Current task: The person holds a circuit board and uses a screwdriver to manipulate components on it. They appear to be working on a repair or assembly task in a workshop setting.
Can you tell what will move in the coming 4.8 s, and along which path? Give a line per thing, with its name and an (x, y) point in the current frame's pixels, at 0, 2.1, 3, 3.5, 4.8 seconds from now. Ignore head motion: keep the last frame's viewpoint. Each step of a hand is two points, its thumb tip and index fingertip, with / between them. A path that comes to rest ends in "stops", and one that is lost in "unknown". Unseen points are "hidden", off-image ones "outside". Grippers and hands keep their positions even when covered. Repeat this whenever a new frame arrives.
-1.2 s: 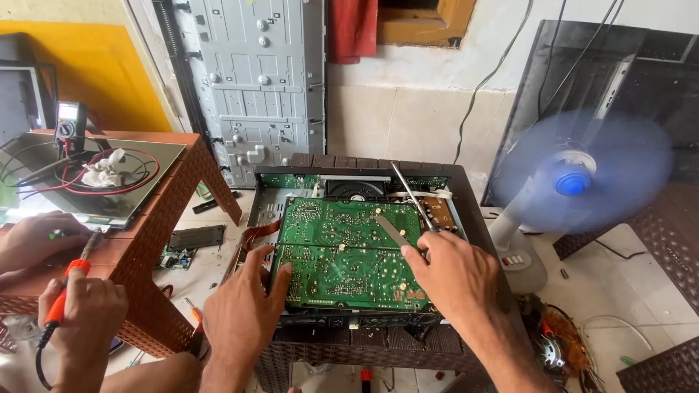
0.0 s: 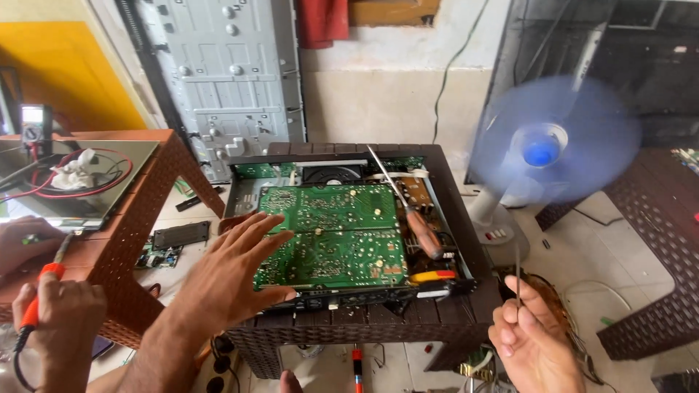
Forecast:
brown and green circuit board: (330, 237) (310, 210) (312, 218) (326, 223) (365, 194)
flat metal blade: (518, 278) hidden (477, 302) (480, 299) (403, 142)
left hand: (293, 297)/(289, 229) (234, 227)/(243, 219) (226, 231)/(246, 221) (235, 233)/(249, 224) (258, 244)/(287, 222)

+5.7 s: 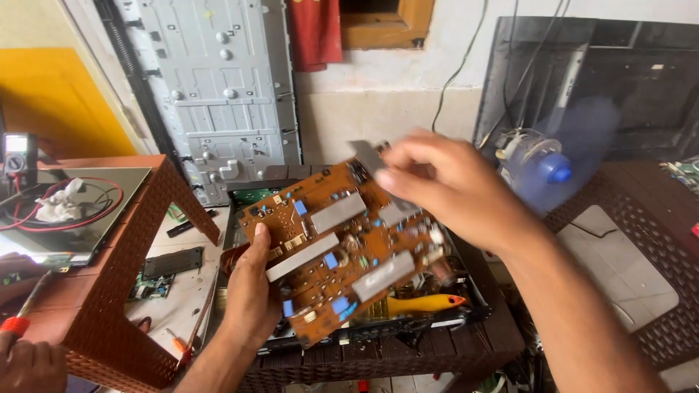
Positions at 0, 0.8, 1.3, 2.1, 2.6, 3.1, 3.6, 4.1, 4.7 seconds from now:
brown and green circuit board: (336, 249) (354, 230) (366, 260) (337, 266) stops
flat metal blade: (377, 167) (448, 209) (439, 188) (406, 252) (395, 276) (391, 280) stops
left hand: (263, 225)/(294, 223) (308, 304)/(300, 315) (280, 328)/(295, 285) (240, 221)/(264, 213) (244, 220)/(247, 215) (244, 223)/(245, 217) (244, 223)/(242, 224) (244, 222)/(242, 221) (241, 222)/(246, 218)
right hand: (379, 181)/(390, 196) (450, 211)/(451, 211) (442, 191)/(435, 191) (409, 263)/(412, 275) (405, 293)/(399, 257) (399, 291)/(392, 259) (397, 292)/(388, 262) (401, 292)/(386, 262) (410, 286)/(385, 263)

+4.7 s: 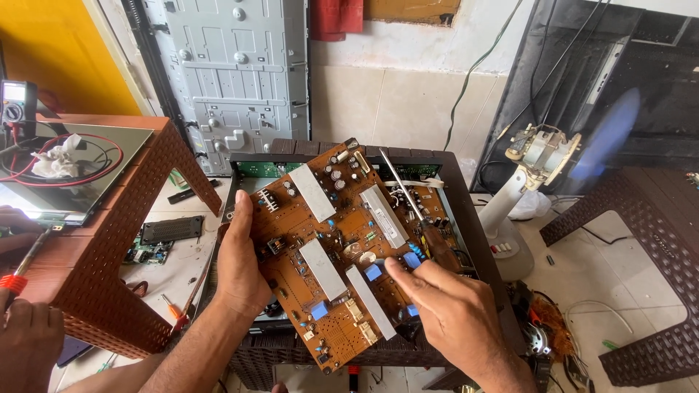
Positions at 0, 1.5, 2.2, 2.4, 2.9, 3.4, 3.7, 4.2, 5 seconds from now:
flat metal blade: (400, 276) (395, 275) (396, 267) (394, 271) (396, 265) (391, 265) (391, 266) (389, 254) (397, 268)
right hand: (415, 282)/(391, 255) (410, 288)/(395, 251) (416, 283)/(401, 249) (412, 284)/(392, 249) (413, 281)/(402, 247) (410, 281)/(395, 247) (410, 279)/(388, 246) (419, 262)/(389, 245) (416, 282)/(396, 252)

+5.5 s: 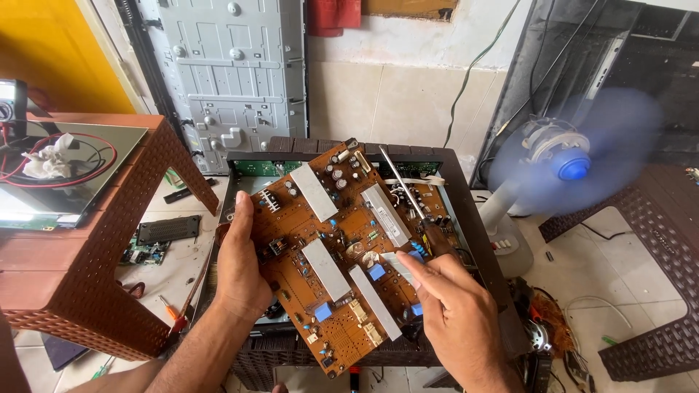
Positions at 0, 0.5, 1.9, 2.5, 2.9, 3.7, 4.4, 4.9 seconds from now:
right hand: (421, 285)/(409, 249) (417, 284)/(396, 252) (419, 281)/(399, 251) (416, 284)/(399, 251) (414, 281)/(404, 246) (414, 286)/(395, 253) (413, 278)/(400, 248) (411, 280)/(396, 246)

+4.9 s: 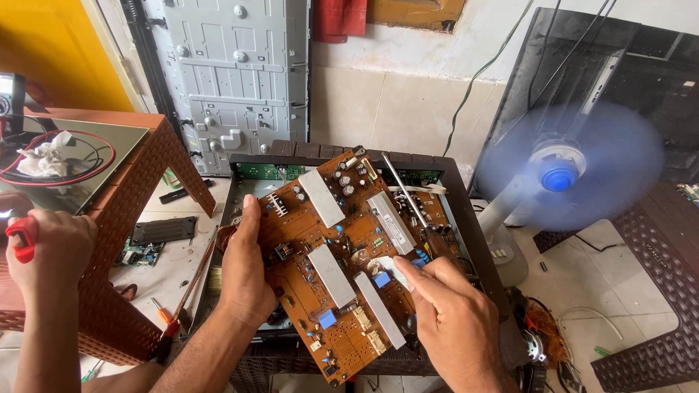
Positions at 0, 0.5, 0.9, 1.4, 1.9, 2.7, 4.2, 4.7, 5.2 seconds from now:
flat metal blade: (399, 272) (398, 274) (396, 271) (397, 272) (393, 271) (393, 269) (392, 262) (390, 259) (388, 256)
left hand: (251, 202)/(254, 203) (249, 204)/(259, 199) (250, 202)/(254, 203) (248, 203)/(260, 200) (249, 196)/(269, 193) (251, 201)/(251, 200) (250, 199)/(270, 198) (252, 200)/(265, 199) (252, 200)/(261, 200)
right hand: (416, 288)/(401, 254) (412, 288)/(400, 255) (414, 282)/(395, 252) (420, 278)/(392, 250) (414, 283)/(389, 252) (413, 279)/(393, 246) (404, 273)/(387, 246) (402, 263)/(393, 254) (397, 250)/(400, 260)

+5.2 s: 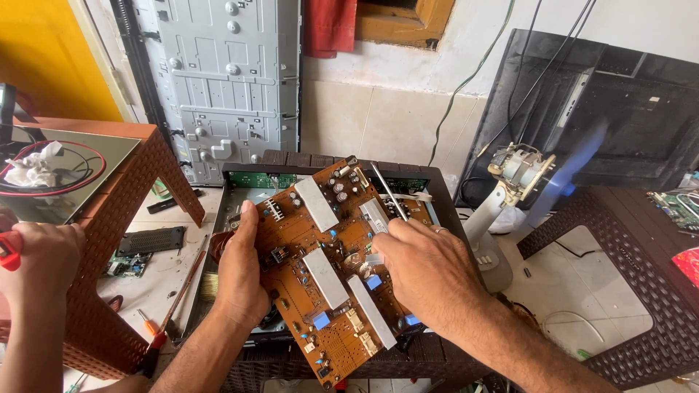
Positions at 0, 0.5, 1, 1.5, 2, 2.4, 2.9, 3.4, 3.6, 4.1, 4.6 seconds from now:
left hand: (247, 206)/(254, 206) (246, 204)/(257, 206) (247, 205)/(257, 205) (246, 205)/(263, 202) (246, 205)/(260, 203) (245, 204)/(274, 202) (246, 204)/(264, 202) (248, 206)/(261, 204) (246, 204)/(276, 204) stops
right hand: (386, 254)/(389, 264) (386, 258)/(384, 257) (390, 272)/(385, 262) (386, 272)/(384, 265) (389, 279)/(381, 268) (386, 274)/(380, 267) (384, 280)/(377, 270) (384, 275)/(375, 263) stops

